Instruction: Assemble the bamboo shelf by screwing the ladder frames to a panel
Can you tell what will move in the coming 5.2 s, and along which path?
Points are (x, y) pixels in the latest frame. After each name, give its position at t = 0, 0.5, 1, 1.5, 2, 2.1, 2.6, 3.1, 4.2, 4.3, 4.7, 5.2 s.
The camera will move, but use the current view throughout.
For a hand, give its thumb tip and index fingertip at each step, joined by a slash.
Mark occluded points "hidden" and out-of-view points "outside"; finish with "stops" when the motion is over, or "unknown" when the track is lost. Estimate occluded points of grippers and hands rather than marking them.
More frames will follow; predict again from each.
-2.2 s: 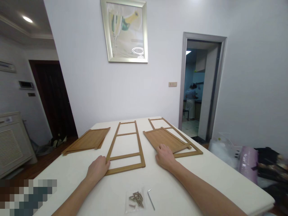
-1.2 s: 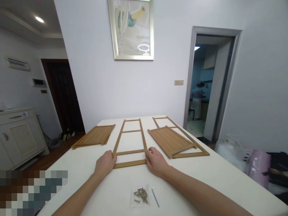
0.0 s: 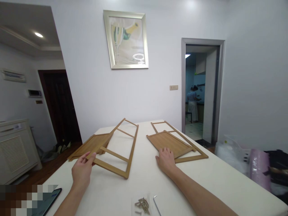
bamboo ladder frame: (118, 144) (114, 147) (116, 144) (113, 145) (112, 144) (114, 143) (113, 142) (109, 140) stops
bamboo shelf panel: (169, 144) (169, 144) (169, 143) (168, 139) (152, 133) (151, 136) (144, 144) (139, 146) stops
left hand: (96, 152)/(92, 152) (89, 149)/(85, 144) (99, 152)/(92, 145) (91, 151)/(86, 143) (102, 152)/(97, 143) (108, 153)/(105, 146) (106, 154)/(107, 152) (106, 154)/(107, 153) (110, 156)/(112, 163) (111, 159)/(112, 167) (112, 160)/(109, 174) (111, 161)/(109, 175)
right hand: (158, 155)/(160, 154) (160, 155)/(162, 153) (162, 154)/(163, 153) (167, 145)/(165, 145) (171, 120)/(167, 121) (169, 120)/(166, 121) (160, 123)/(157, 125) (155, 126)/(152, 128) (157, 146)/(158, 140) (158, 150)/(158, 143) stops

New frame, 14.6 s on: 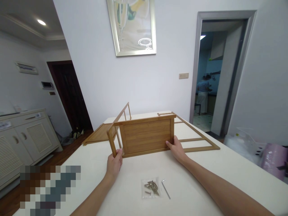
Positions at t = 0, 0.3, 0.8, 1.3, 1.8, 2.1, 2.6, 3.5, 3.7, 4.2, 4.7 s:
bamboo ladder frame: (118, 128) (118, 127) (120, 128) (123, 128) (122, 128) (123, 128) (124, 129) (127, 128) (129, 130) stops
bamboo shelf panel: (147, 136) (147, 136) (151, 134) (168, 126) (170, 134) (169, 137) (167, 143) stops
left hand: (123, 148)/(120, 158) (123, 148)/(119, 159) (123, 148)/(120, 157) (124, 148)/(121, 158) (125, 149)/(122, 159) (126, 151)/(122, 160) (128, 150)/(124, 160) (133, 152)/(130, 159) (137, 154)/(134, 161) (138, 157)/(135, 164) (135, 157)/(130, 145)
right hand: (167, 140)/(168, 135) (167, 138)/(168, 135) (171, 134)/(172, 134) (186, 129)/(188, 130) (187, 134)/(191, 135) (187, 136)/(191, 137) (187, 137)/(189, 137) (147, 158)/(145, 155) (143, 159)/(136, 153) (136, 165)/(136, 162) (134, 164)/(133, 162)

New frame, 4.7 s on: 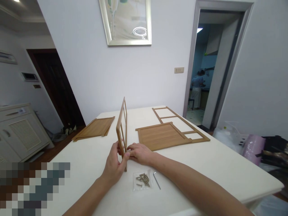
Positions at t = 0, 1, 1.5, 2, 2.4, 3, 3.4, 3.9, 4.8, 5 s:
bamboo ladder frame: (123, 126) (129, 125) (136, 128) (136, 131) stops
metal screw: hidden hidden hidden hidden hidden hidden hidden (148, 181) (129, 156) (129, 152)
left hand: (127, 152)/(122, 140) (130, 155)/(131, 151) (134, 158)/(135, 155) (135, 162)/(139, 159) (134, 175)/(139, 177) (134, 179)/(138, 180) (140, 181)/(144, 178) (144, 181)/(150, 182) (134, 155)/(133, 157) (134, 153)/(132, 155)
right hand: (127, 159)/(125, 156) (128, 158)/(126, 157) (151, 123)/(147, 130) (150, 136)/(154, 138) (153, 134)/(155, 139) (148, 135)/(154, 139) (148, 135)/(154, 138) (147, 135)/(153, 138) (148, 136)/(153, 138) (151, 133)/(154, 137)

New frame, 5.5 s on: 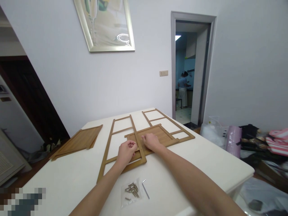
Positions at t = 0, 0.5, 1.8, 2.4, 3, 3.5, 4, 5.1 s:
bamboo ladder frame: (123, 139) (123, 139) (124, 139) (123, 139) (118, 126) (100, 134) stops
bamboo shelf panel: (150, 140) (150, 140) (150, 140) (150, 140) (150, 140) (150, 140) (151, 140) (141, 126)
metal screw: (134, 145) (140, 147) (142, 148) (133, 139) (123, 128) hidden hidden hidden
left hand: (136, 145)/(136, 145) (141, 146)/(141, 146) (145, 165)/(142, 146) (145, 162)/(142, 146) (126, 136)/(121, 129) (90, 136)/(86, 131) (83, 137)/(81, 139) (79, 139)/(82, 142)
right hand: (142, 135)/(145, 139) (143, 135)/(146, 138) (143, 136)/(146, 139) (143, 136)/(146, 139) (143, 136)/(146, 139) (144, 133)/(147, 137) (166, 129)/(171, 132) (160, 124)/(160, 128)

